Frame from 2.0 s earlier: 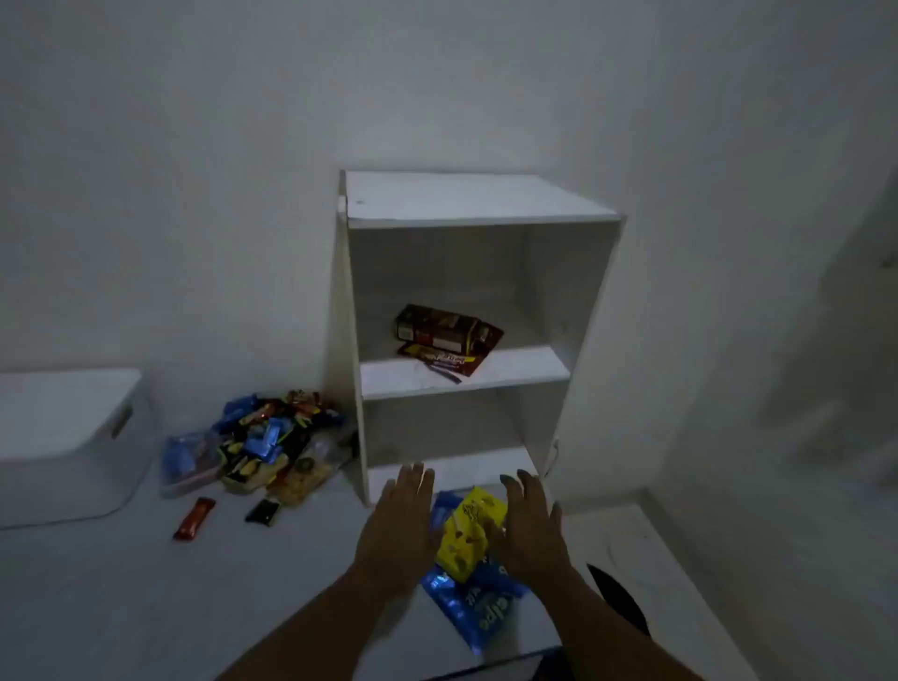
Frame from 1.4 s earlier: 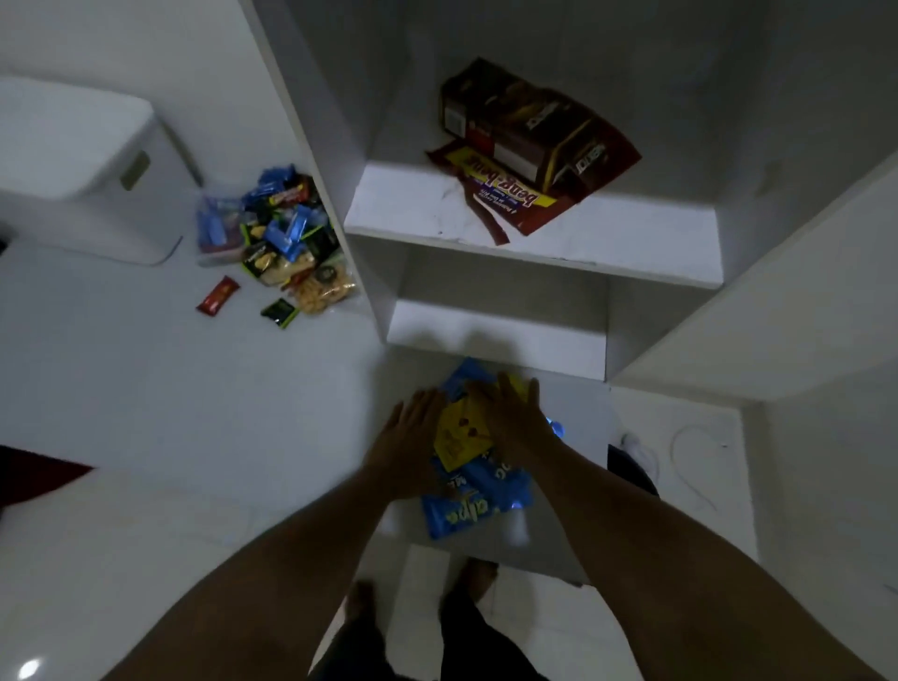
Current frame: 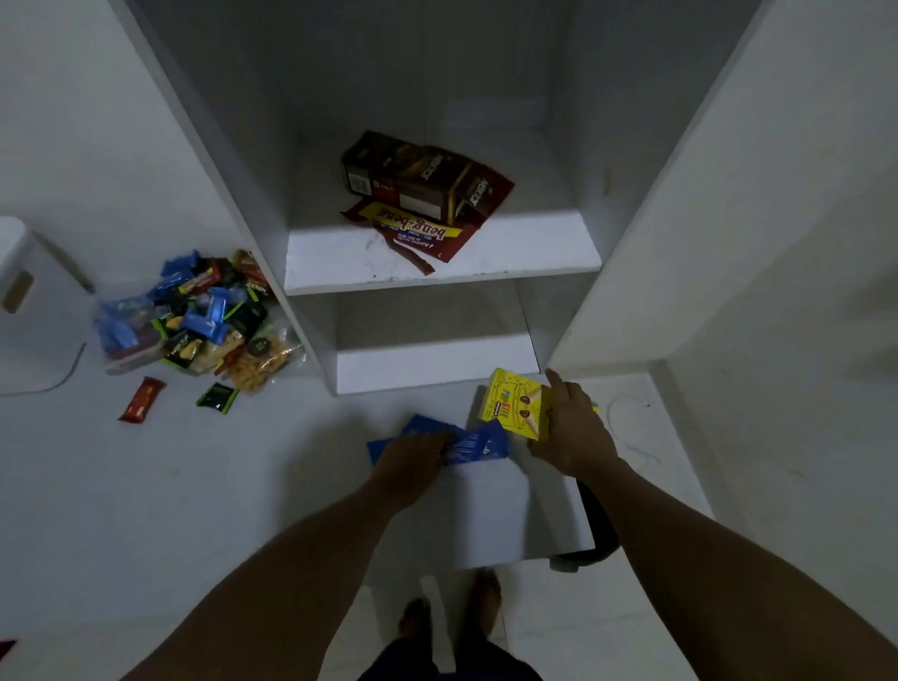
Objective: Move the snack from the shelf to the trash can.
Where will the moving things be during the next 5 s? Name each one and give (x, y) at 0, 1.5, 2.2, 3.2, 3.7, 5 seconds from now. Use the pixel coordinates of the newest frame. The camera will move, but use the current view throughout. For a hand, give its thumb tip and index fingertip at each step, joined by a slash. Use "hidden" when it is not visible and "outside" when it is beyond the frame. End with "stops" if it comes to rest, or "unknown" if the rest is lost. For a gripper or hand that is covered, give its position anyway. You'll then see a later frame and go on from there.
yellow snack box: (522, 404) (636, 514) hidden (558, 477) stops
blue snack wrappers: (446, 442) (598, 530) (545, 496) stops
brown snack box: (414, 178) (414, 178) (414, 178) (414, 178) (410, 178) (501, 125)
red snack wrapper: (418, 227) (418, 227) (418, 227) (418, 227) (433, 241) (442, 181)
left hand: (449, 446)/(455, 427) (624, 502)/(633, 491) (599, 486)/(574, 469) (538, 317)/(511, 292) (421, 217)/(407, 206) (431, 198)/(426, 124)
right hand: (524, 448)/(551, 371) (685, 481)/(679, 492) (626, 470)/(634, 485) (594, 279)/(572, 269) (454, 183)/(451, 160) (512, 154)/(564, 102)

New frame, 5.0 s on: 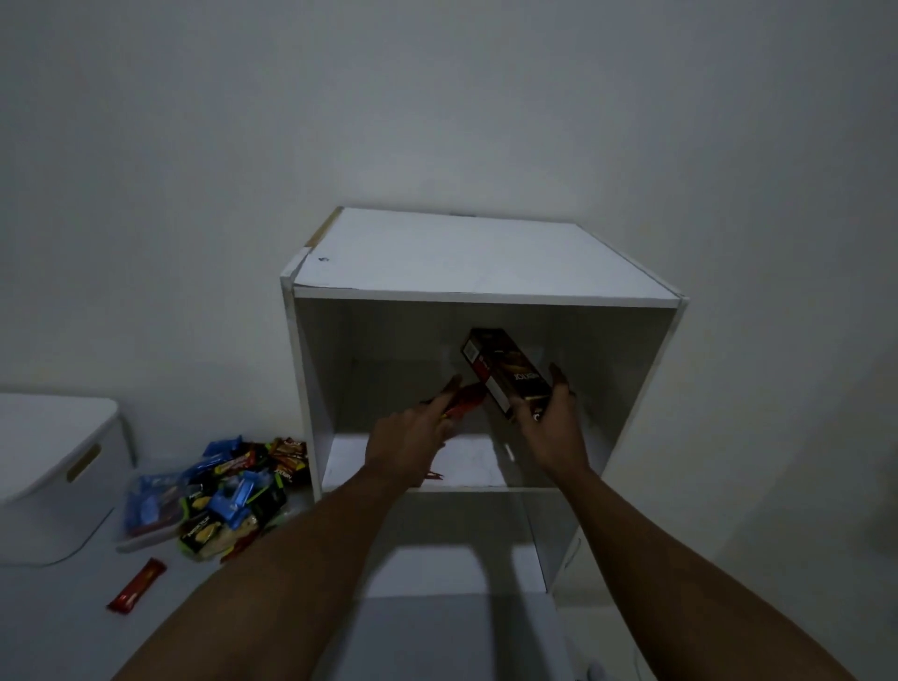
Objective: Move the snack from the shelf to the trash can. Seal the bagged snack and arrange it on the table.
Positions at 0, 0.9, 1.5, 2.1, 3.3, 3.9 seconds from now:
brown snack box: (507, 371) (691, 576) outside outside outside hidden
red snack wrapper: (460, 403) (629, 651) outside outside hidden hidden
left hand: (452, 421)/(453, 371) (666, 651)/(656, 602) outside outside outside/(606, 663) outside
right hand: (514, 395)/(552, 363) (750, 639)/(751, 589) outside outside (646, 661)/(638, 663) (388, 651)/(385, 622)

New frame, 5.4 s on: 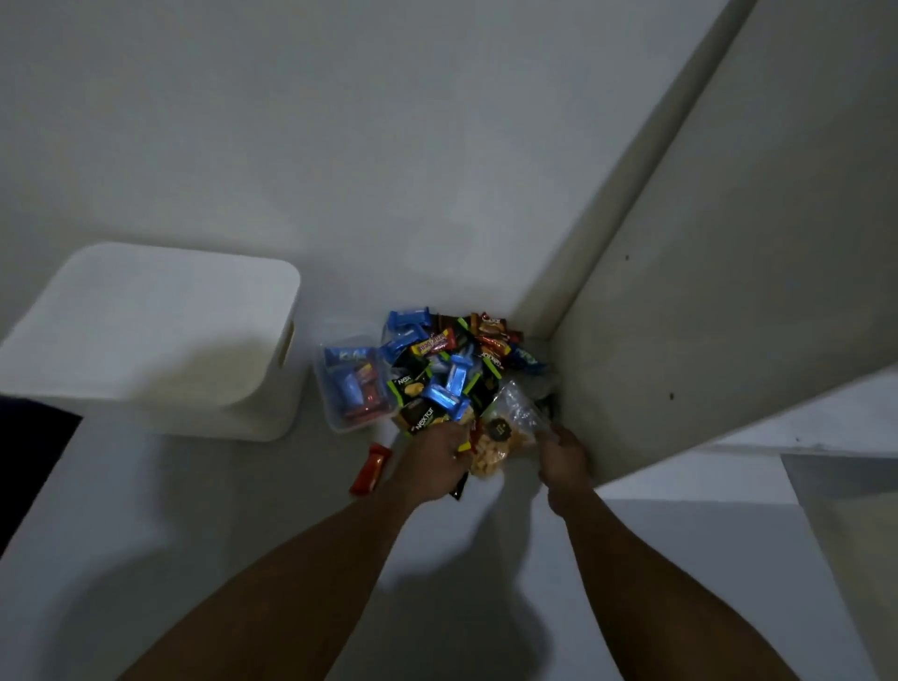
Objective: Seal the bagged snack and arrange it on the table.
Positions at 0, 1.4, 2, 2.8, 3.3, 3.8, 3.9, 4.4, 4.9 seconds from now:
clear bag of golden snacks: (498, 435) (521, 417) (550, 296) (291, 174) (226, 81) (221, 77) (213, 88) (233, 79) (340, 59)
left hand: (467, 454)/(469, 441) (511, 371)/(512, 373) (550, 134)/(550, 138) unknown
right hand: (537, 430)/(539, 424) (578, 390)/(558, 380) (639, 173)/(653, 147) unknown

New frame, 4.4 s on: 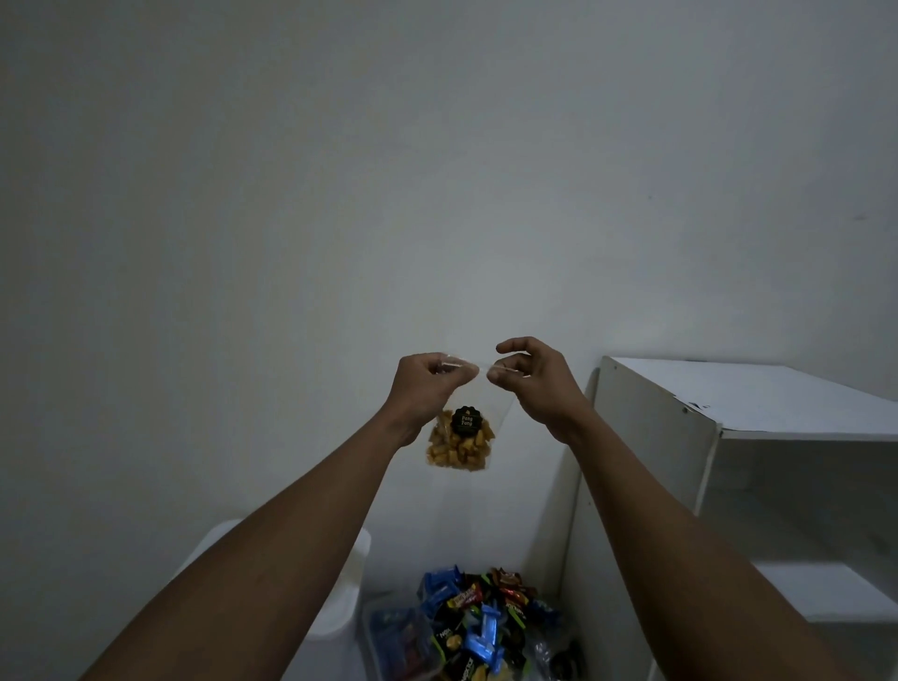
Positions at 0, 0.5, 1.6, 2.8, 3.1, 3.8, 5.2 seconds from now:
clear bag of golden snacks: (463, 425) (484, 420) (474, 420) (464, 422) (459, 440) outside hidden
left hand: (474, 366)/(473, 368) (487, 359)/(486, 360) (482, 346)/(486, 349) (438, 361)/(445, 364) (437, 390)/(429, 387) outside outside
right hand: (489, 372)/(495, 353) (506, 362)/(517, 345) (499, 356)/(499, 359) (489, 391)/(495, 398) (467, 438)/(476, 432) outside outside

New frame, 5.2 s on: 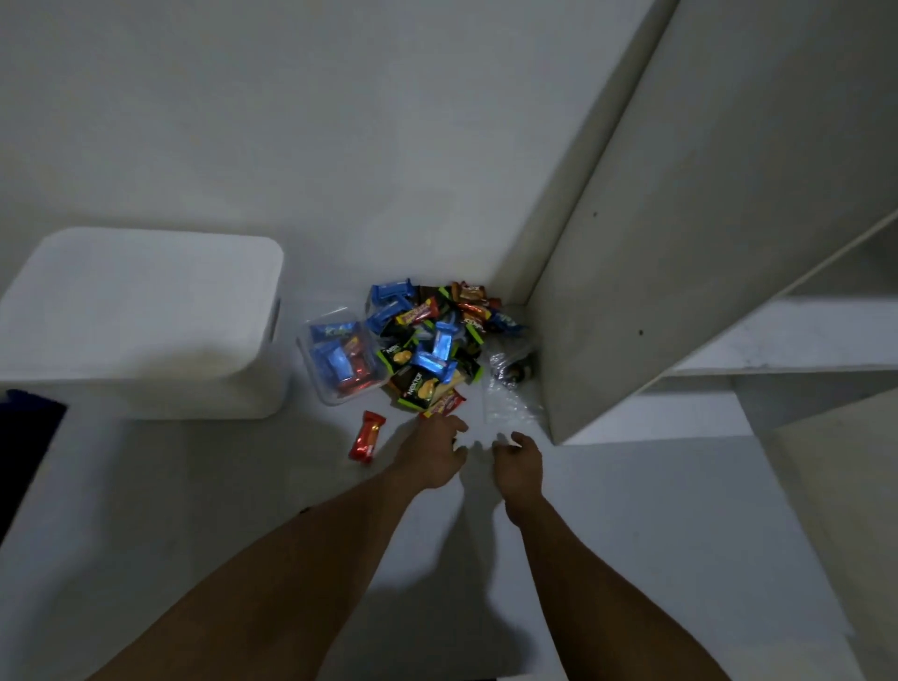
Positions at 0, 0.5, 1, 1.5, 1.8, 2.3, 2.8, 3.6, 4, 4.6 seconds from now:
clear bag of dark cookies: (515, 379) (515, 379) (516, 376) (504, 396) (435, 350) (236, 57) outside hidden outside outside

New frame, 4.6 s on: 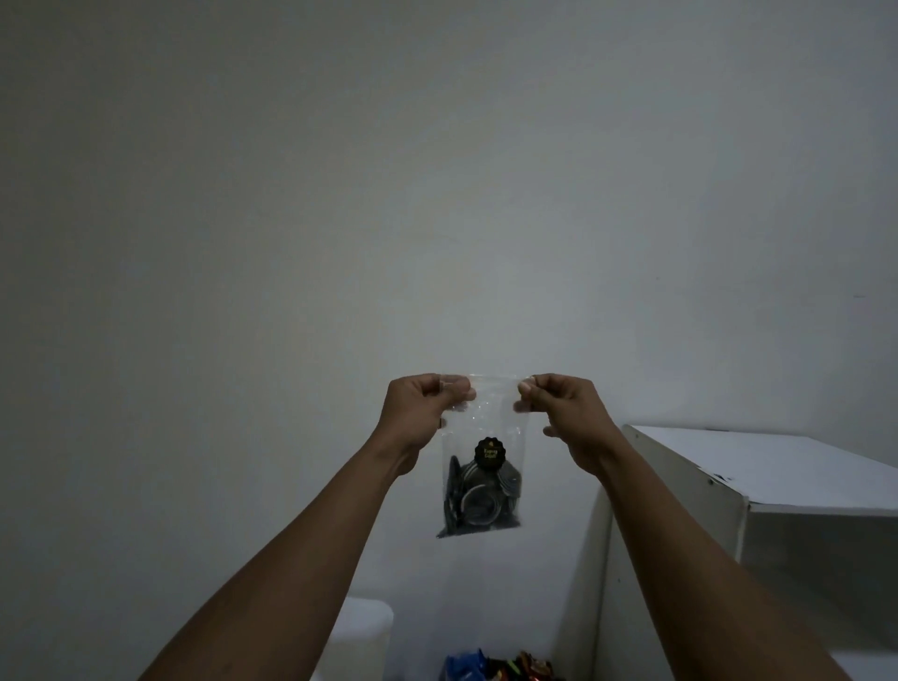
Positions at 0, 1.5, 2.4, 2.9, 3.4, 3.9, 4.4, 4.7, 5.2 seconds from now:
clear bag of dark cookies: (483, 466) (450, 490) (558, 609) outside outside outside stops
empty clear plastic bag: hidden hidden hidden outside outside outside outside outside (586, 672)
left hand: (468, 382)/(469, 382) (446, 400)/(452, 409) (525, 560)/(504, 558) outside outside outside outside outside outside
right hand: (519, 383)/(517, 393) (496, 418)/(509, 439) (574, 614)/(580, 598) outside outside outside outside outside (592, 676)/outside

